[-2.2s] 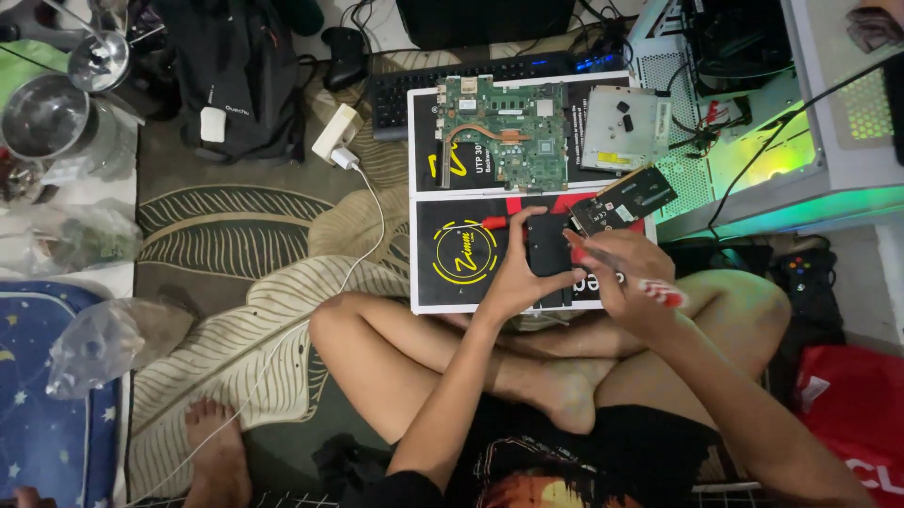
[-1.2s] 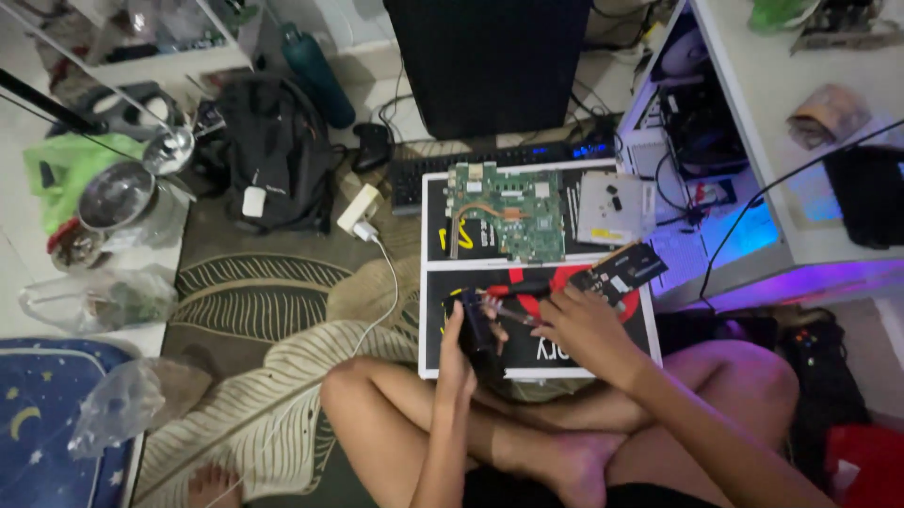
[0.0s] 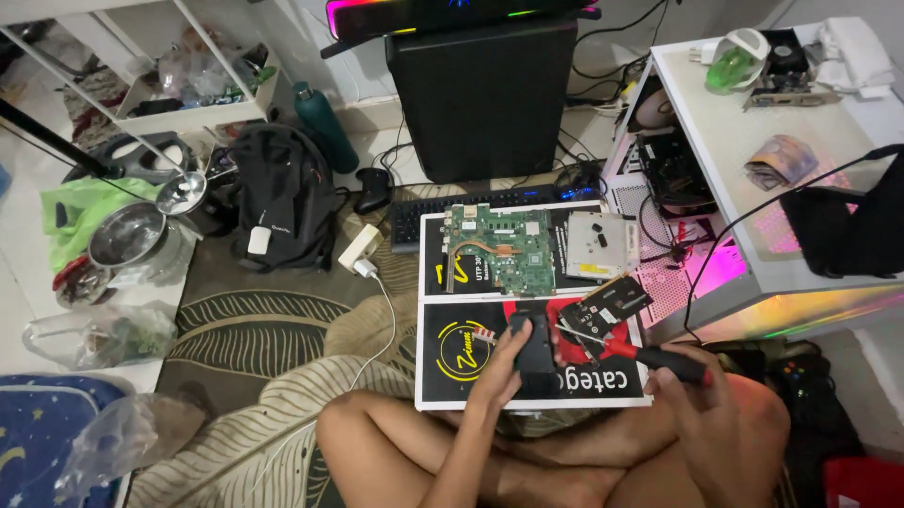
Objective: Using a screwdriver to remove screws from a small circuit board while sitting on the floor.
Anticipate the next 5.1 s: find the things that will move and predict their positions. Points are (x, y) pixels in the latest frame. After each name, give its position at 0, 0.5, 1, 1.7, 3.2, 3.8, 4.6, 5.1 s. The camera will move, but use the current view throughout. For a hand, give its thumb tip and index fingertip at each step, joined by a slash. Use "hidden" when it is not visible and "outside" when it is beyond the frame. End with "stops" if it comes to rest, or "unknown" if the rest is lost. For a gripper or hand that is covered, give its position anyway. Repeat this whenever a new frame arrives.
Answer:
black heatsink: (534, 354) (546, 368) (548, 374) (543, 365) (540, 367) (540, 368) stops
red and black screwdriver: (629, 351) (620, 363) (606, 358) (572, 346) (559, 360) (575, 367) (552, 362) (540, 362)
left hand: (527, 325)/(544, 322) (524, 317)/(565, 335) stops
right hand: (662, 380)/(665, 350) (652, 386)/(681, 362) (623, 377)/(650, 363) (596, 390)/(593, 376) (574, 386)/(569, 344) (582, 376)/(571, 358) (593, 372)/(589, 362) (560, 373)/(564, 366)

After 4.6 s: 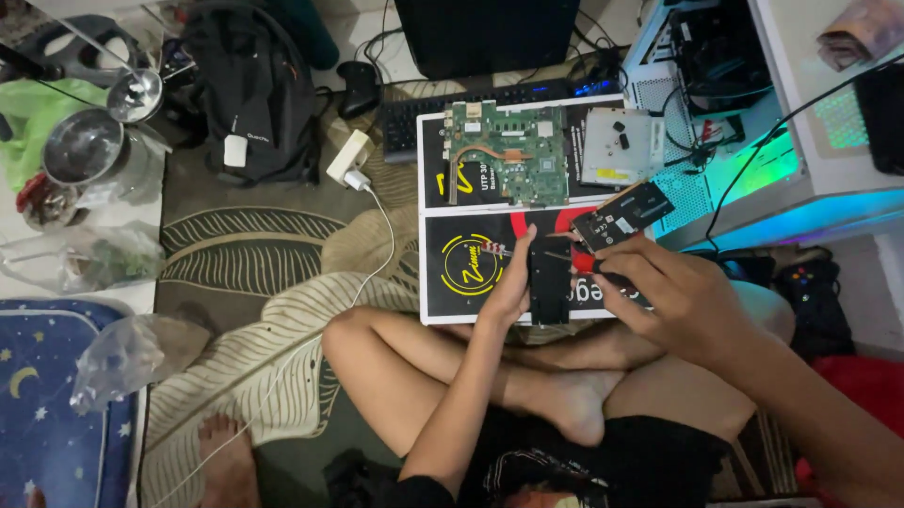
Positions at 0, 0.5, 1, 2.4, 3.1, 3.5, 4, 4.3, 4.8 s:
black heatsink: (549, 279) (551, 282) (550, 283) hidden (553, 314) (554, 314) (557, 312) (560, 299) (556, 299)
red and black screwdriver: (583, 261) (573, 264) (559, 260) (529, 244) (545, 235) (546, 229) (552, 241) (575, 237) (569, 256)
left hand: (530, 227)/(573, 238) (539, 221)/(570, 236) (531, 220)/(560, 235) (545, 257)/(547, 237) (522, 244)/(553, 232) (529, 250)/(556, 247) (526, 245)/(562, 244) (530, 239)/(574, 249) (523, 232)/(564, 259)
right hand: (611, 277)/(608, 266) (575, 278)/(580, 271) (570, 276)/(565, 258) (536, 256)/(500, 227) (544, 253)/(530, 212) (546, 246)/(530, 215) (524, 259)/(550, 229) (543, 251)/(562, 219) (573, 268)/(599, 225)

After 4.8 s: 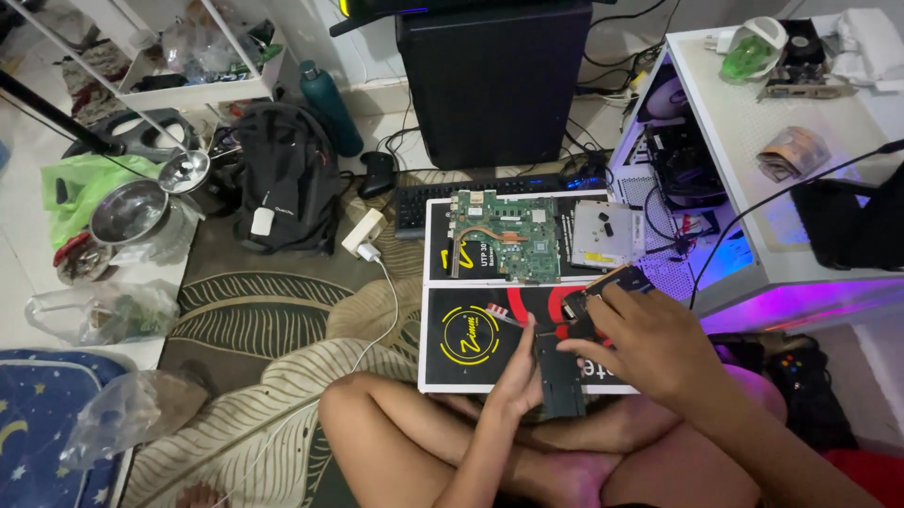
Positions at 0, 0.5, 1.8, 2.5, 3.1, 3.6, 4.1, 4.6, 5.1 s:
red and black screwdriver: (568, 332) (570, 328) (633, 385) (613, 368) (620, 365) (622, 371) (604, 378) (611, 374) (618, 371)
left hand: (527, 308)/(565, 336) (532, 306)/(573, 323) (533, 325)/(582, 334) (529, 310)/(579, 321) stops
right hand: (571, 343)/(594, 305) (579, 349)/(572, 315) (656, 396)/(661, 372) (654, 408)/(602, 379) (647, 404)/(603, 372) (635, 410)/(597, 378) (623, 403)/(596, 370) (618, 400)/(595, 368) (622, 396)/(606, 359)

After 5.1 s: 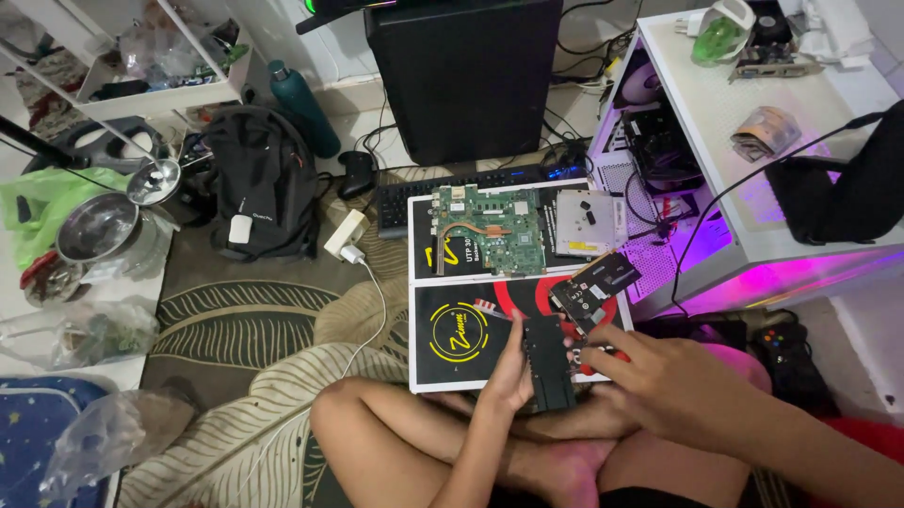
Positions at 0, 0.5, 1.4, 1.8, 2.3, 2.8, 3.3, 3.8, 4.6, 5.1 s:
black heatsink: (548, 363) (547, 364) (550, 368) (550, 372) (542, 353) (539, 358) (544, 360) (541, 374) (476, 363) (460, 351)
red and black screwdriver: (599, 367) (591, 372) (569, 375) (564, 376) (565, 375) (569, 369) (571, 371) (582, 274) (502, 280) (502, 280)
left hand: (511, 311)/(561, 315) (512, 312)/(560, 317) (517, 319)/(564, 324) (515, 321)/(564, 327) (512, 309)/(561, 315) (509, 310)/(557, 318) (511, 312)/(557, 328) (511, 319)/(563, 332) (455, 320)/(485, 314) (426, 321)/(467, 317)
right hand: (605, 392)/(587, 356) (612, 395)/(594, 361) (589, 385)/(604, 368) (587, 386)/(601, 368) (582, 407)/(537, 378) (582, 397)/(545, 373) (583, 389)/(550, 370) (590, 289)/(577, 276) (507, 305)/(514, 295) (511, 323)/(512, 306)

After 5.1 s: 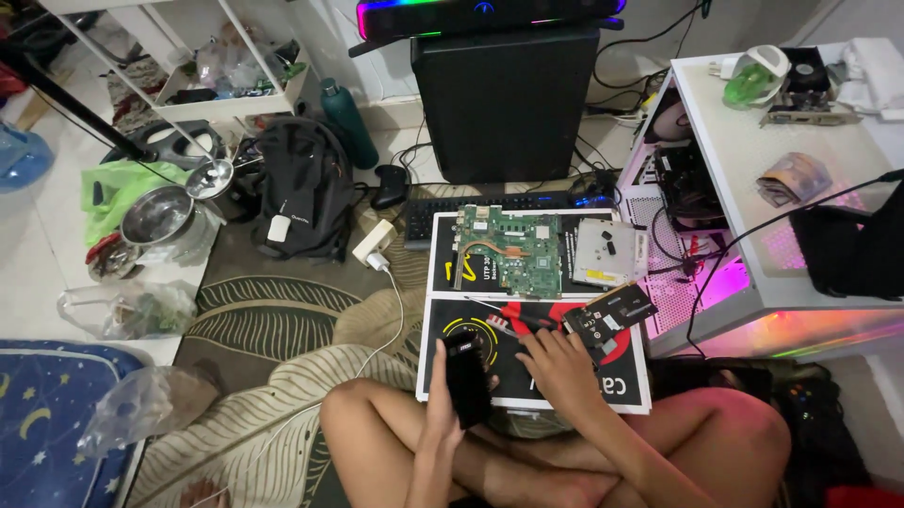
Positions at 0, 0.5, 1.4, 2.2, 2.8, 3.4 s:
black heatsink: (468, 378) (477, 380) (531, 341) (549, 343) (554, 352) (547, 356)
toothbrush with red and white bristles: (523, 339) (521, 339) (599, 359) (569, 359) (578, 345) (587, 337)
left hand: (436, 344)/(478, 344) (434, 347)/(480, 345) (543, 358)/(534, 326) (563, 378)/(544, 324) (568, 376)/(556, 331) (550, 351)/(549, 334)
right hand: (522, 354)/(524, 337) (529, 347)/(532, 336) (611, 391)/(610, 371) (590, 380)/(572, 359) (605, 351)/(588, 344) (610, 343)/(595, 337)

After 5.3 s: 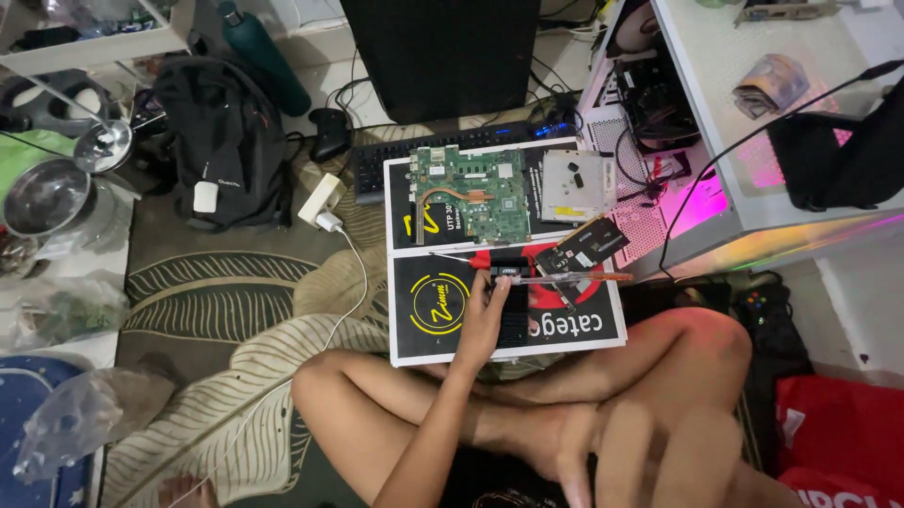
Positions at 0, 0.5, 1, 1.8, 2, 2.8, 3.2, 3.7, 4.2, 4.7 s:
toothbrush with red and white bristles: (562, 278) (556, 279) (554, 279) (582, 276) (540, 290) (540, 290) (560, 284) (552, 284) stops
left hand: (508, 279)/(509, 287) (508, 278)/(507, 286) (539, 319)/(511, 276) (540, 312)/(515, 273) (546, 317)/(517, 276) (547, 314)/(519, 276) (545, 315)/(519, 275) (546, 316)/(517, 276) (543, 315)/(516, 277) (549, 327)/(517, 272)
right hand: (579, 505)/outside (570, 299)/(566, 259) (583, 283)/(574, 281) (613, 288)/(605, 281) (563, 295)/(566, 296) (568, 290)/(566, 288) (592, 287)/(588, 280) (582, 288)/(579, 284) stops

